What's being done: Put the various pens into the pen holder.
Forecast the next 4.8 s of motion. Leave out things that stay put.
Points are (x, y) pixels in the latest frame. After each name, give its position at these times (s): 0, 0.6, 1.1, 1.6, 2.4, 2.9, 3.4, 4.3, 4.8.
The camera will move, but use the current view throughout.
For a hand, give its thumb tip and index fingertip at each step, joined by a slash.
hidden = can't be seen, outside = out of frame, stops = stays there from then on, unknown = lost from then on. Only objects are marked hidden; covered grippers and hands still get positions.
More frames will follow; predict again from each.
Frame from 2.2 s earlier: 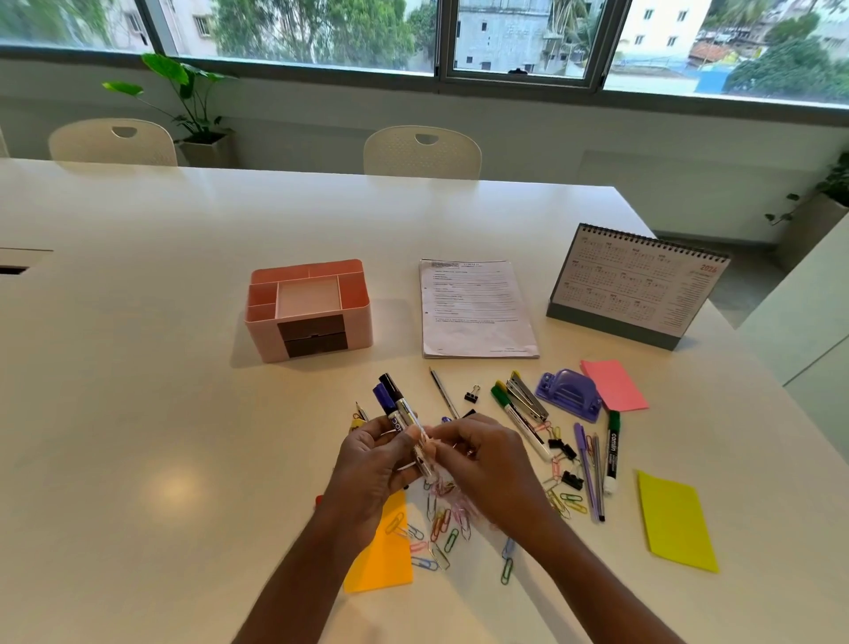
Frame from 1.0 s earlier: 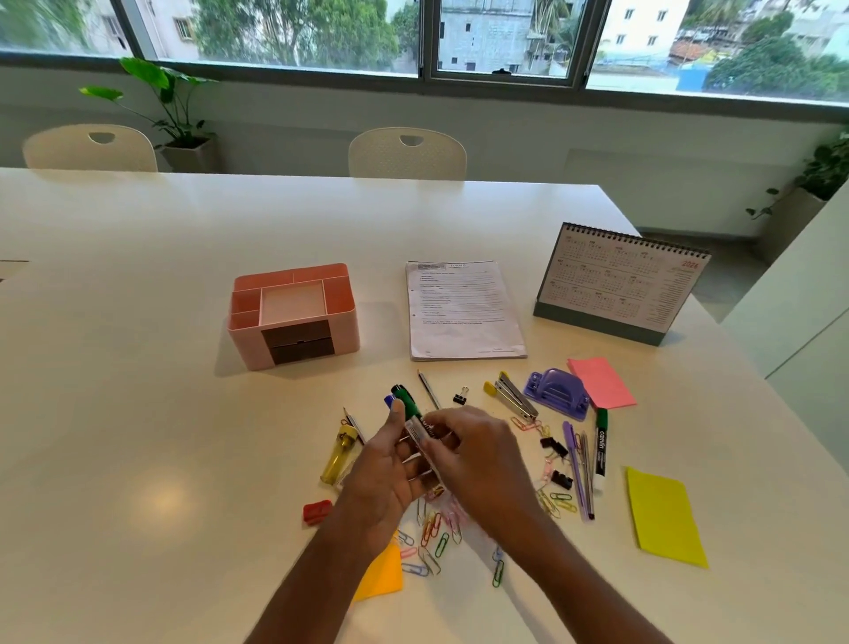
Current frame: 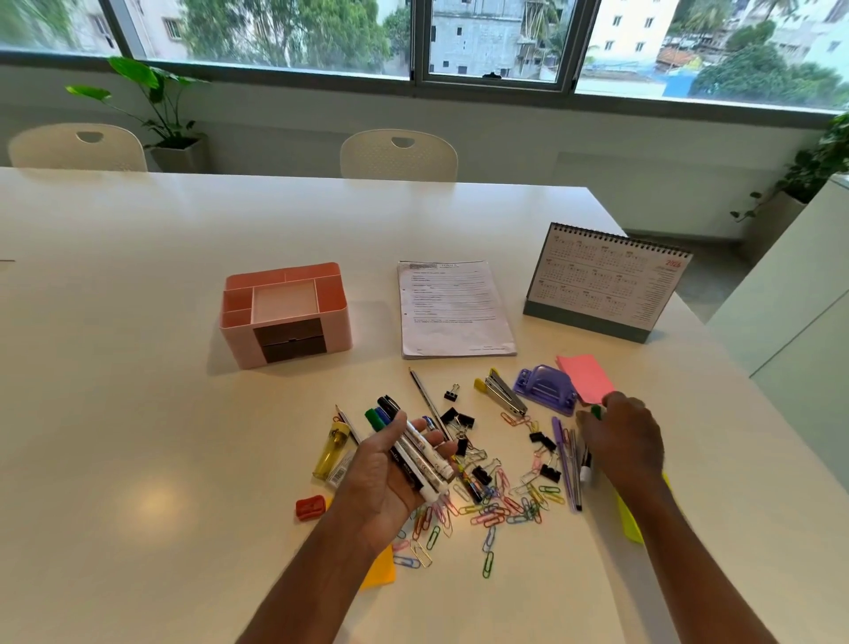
blue and black capped markers: (417, 444) (418, 437) (415, 462) (336, 412) (251, 327) (215, 263) (205, 240) (210, 240) (205, 251)
white marker with green cap: (401, 455) (406, 459) (388, 468) (340, 434) (257, 329) (223, 269) (212, 247) (213, 247) (204, 264)
black marker with green cap: (589, 449) (487, 425) (399, 439) (346, 404) (258, 319) (227, 253) (216, 234) (219, 235) (213, 252)
left hand: (409, 416)/(431, 425) (444, 451)/(437, 433) (429, 459)/(425, 433) (372, 431)/(372, 399) (286, 366)/(290, 327) (248, 296)/(221, 240) (218, 241)/(197, 211) (246, 270)/(235, 232) (241, 283)/(235, 247)
right hand: (587, 415)/(605, 415) (470, 387)/(471, 366) (384, 409)/(386, 383) (306, 412)/(323, 400) (252, 335)/(242, 275) (211, 276)/(227, 252) (206, 246)/(217, 237) (209, 247)/(222, 235) (199, 247)/(215, 252)

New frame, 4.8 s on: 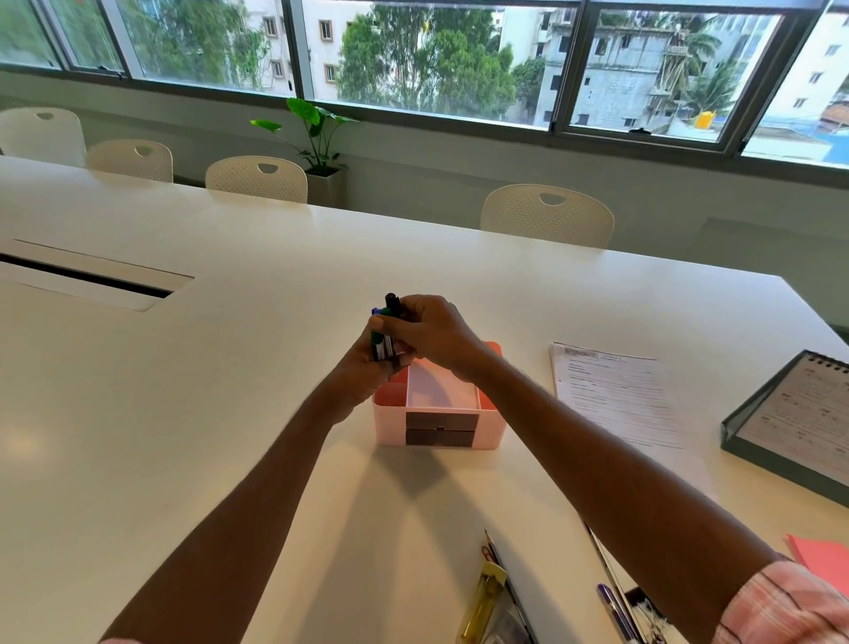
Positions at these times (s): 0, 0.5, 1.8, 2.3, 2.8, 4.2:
blue and black capped markers: (386, 328) (390, 345) (390, 360) stops
white marker with green cap: (379, 339) (381, 351) (391, 362) stops
black marker with green cap: (394, 329) (396, 343) (403, 354) stops
black pencil: (512, 592) (512, 592) (512, 592) (512, 592) (512, 592) (561, 577)
left hand: (403, 358)/(403, 316) (401, 370)/(402, 350) (377, 320)/(378, 316) (360, 299)/(371, 315) (425, 382)/(405, 341) (539, 556)/(523, 506)
right hand: (377, 319)/(388, 322) (393, 329)/(399, 339) (417, 309)/(409, 320) (457, 324)/(454, 347) (587, 429)/(558, 414) (584, 630)/(579, 596)

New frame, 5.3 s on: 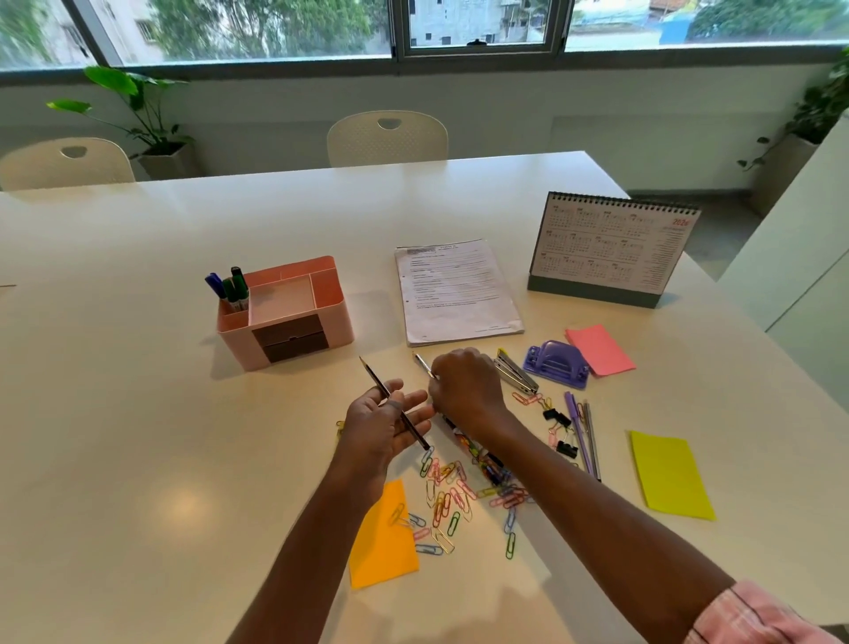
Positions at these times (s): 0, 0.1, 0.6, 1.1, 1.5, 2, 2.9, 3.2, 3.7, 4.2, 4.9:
black pencil: (395, 404) (394, 401) (412, 396) (426, 396) (450, 401) (449, 403) (392, 401) (345, 380) (248, 314) (210, 272) (226, 306)
black pencil: (432, 377) (430, 366) (418, 394) (433, 396) (457, 401) (456, 403) (398, 403) (348, 379) (250, 313) (213, 271) (228, 305)
dark striped pencil: (592, 440) (592, 440) (592, 440) (592, 440) (592, 440) (578, 427) (406, 408) (352, 382) (255, 315) (217, 273) (231, 307)
left hand: (399, 395)/(405, 384) (399, 394)/(406, 384) (411, 385)/(429, 379) (431, 380)/(442, 380) (456, 379)/(463, 382) (458, 387)/(469, 387) (402, 394)/(414, 391) (351, 378)/(366, 371) (252, 318)/(268, 312) (208, 275)/(205, 266) (228, 311)/(225, 306)
right hand: (435, 371)/(437, 374) (430, 363)/(431, 364) (425, 386)/(414, 373) (560, 402)/(558, 396) (599, 423)/(598, 419) (572, 410)/(572, 392) (404, 379)/(402, 360) (344, 358)/(341, 352) (238, 302)/(235, 290) (202, 255)/(201, 246) (223, 305)/(224, 300)

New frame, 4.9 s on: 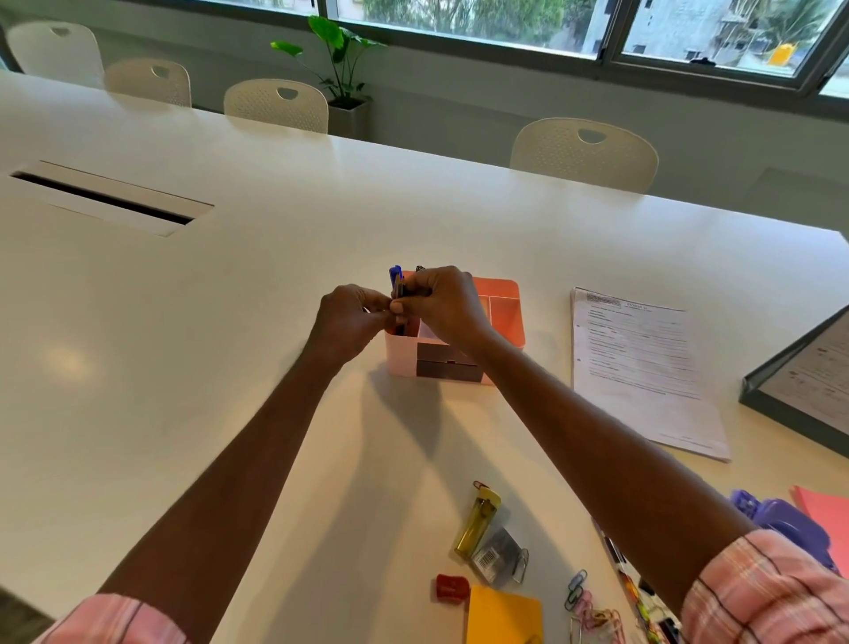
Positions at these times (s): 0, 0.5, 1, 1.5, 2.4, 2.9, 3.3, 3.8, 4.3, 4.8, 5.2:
yellow glue tube: (476, 522) (476, 522) (476, 522) (476, 522) (506, 485) (504, 406) (446, 327) (428, 313) stops
red pencil sharpener: (452, 588) (452, 588) (452, 588) (452, 588) (452, 588) (452, 588) (452, 588) (452, 588) (452, 588) (442, 571) (472, 377)
left hand: (400, 313)/(398, 306) (403, 305)/(393, 295) (368, 288)/(342, 280) (463, 404)/(448, 378) (524, 503)/(516, 466) (508, 425)/(503, 385) (428, 359)/(437, 316) (417, 341)/(414, 298) (385, 377)/(385, 343) (404, 421)/(413, 398) (423, 413)/(434, 397)
right hand: (399, 307)/(401, 301) (411, 298)/(405, 287) (431, 298)/(429, 287) (484, 423)/(481, 409) (557, 520)/(548, 498) (510, 412)/(512, 392) (449, 338)/(448, 327) (434, 316)/(435, 307) (433, 432)/(430, 400) (426, 581)/(419, 540) (474, 396)/(466, 363)

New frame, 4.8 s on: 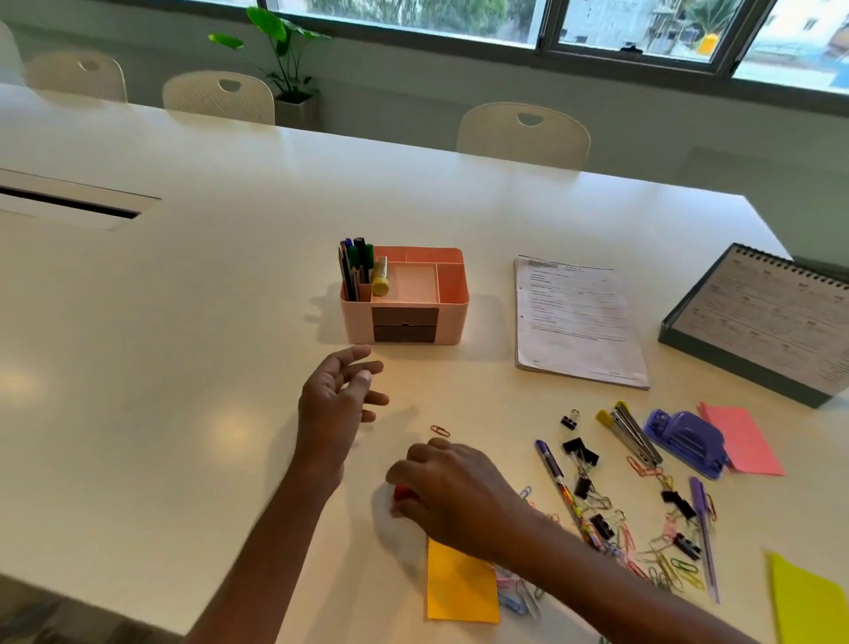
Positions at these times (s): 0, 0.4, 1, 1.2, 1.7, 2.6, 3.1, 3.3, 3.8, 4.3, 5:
red pencil sharpener: (403, 494) (420, 327) (403, 269) (406, 264) (399, 266) (393, 264) stops
multicolored pen with blue cap: (568, 495) (568, 495) (568, 495) (568, 495) (568, 495) (568, 495) (568, 495) (568, 495) (601, 498) (637, 521) (655, 513)
purple pen: (704, 534) (704, 534) (704, 534) (704, 534) (704, 534) (704, 534) (704, 534) (704, 534) (704, 534) (704, 534) (708, 517)
left hand: (361, 372)/(368, 351) (378, 362)/(387, 347) (366, 368)/(373, 355) (365, 366)/(371, 353) (368, 365)/(375, 352) (359, 369)/(367, 355) (388, 386)/(396, 371) (422, 395)/(429, 379) (524, 433)/(534, 416) (560, 459)/(565, 450) (608, 473)/(597, 451)
right hand: (388, 502)/(381, 471) (422, 343)/(413, 314) (406, 277)/(400, 267) (408, 281)/(399, 254) (404, 272)/(406, 264) (398, 266)/(397, 248) (433, 286)/(442, 259) (478, 345)/(486, 317) (554, 491)/(565, 461) (581, 496)/(580, 482) (721, 523)/(722, 519)

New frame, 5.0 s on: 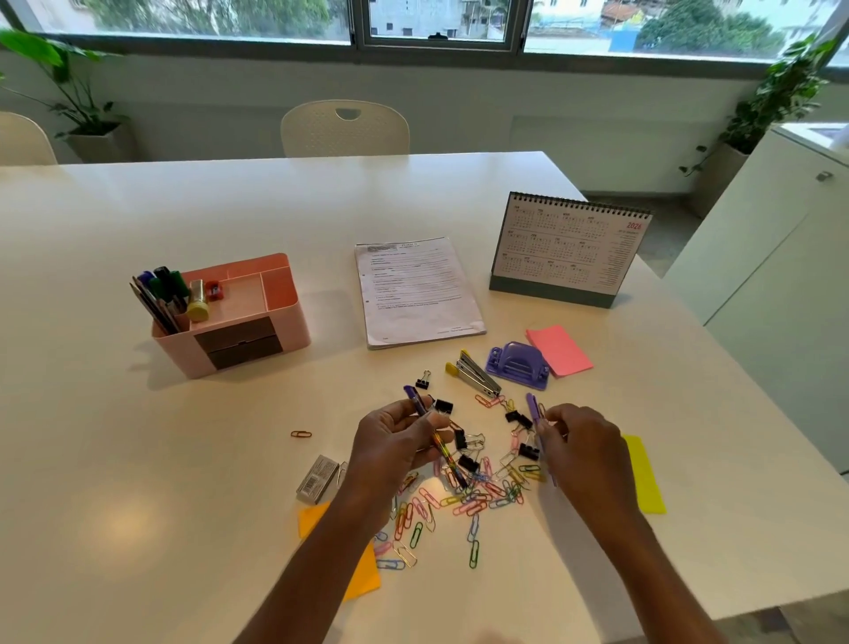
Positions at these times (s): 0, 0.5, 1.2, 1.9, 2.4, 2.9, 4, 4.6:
multicolored pen with blue cap: (436, 437) (437, 435) (400, 424) (289, 346) (246, 249) (252, 274) stops
purple pen: (539, 422) (540, 416) (396, 412) (295, 345) (253, 247) (256, 272) stops
left hand: (441, 417)/(435, 401) (441, 414)/(429, 392) (395, 400)/(401, 383) (296, 332)/(310, 322) (232, 318)/(215, 299) (245, 363)/(248, 345) (249, 364)/(254, 350) (343, 340)/(345, 325)
right hand: (547, 424)/(548, 420) (548, 426)/(550, 413) (404, 417)/(403, 402) (291, 306)/(283, 289) (264, 216)/(261, 200) (261, 259)/(259, 244) (263, 262)/(266, 237) (353, 314)/(356, 296)

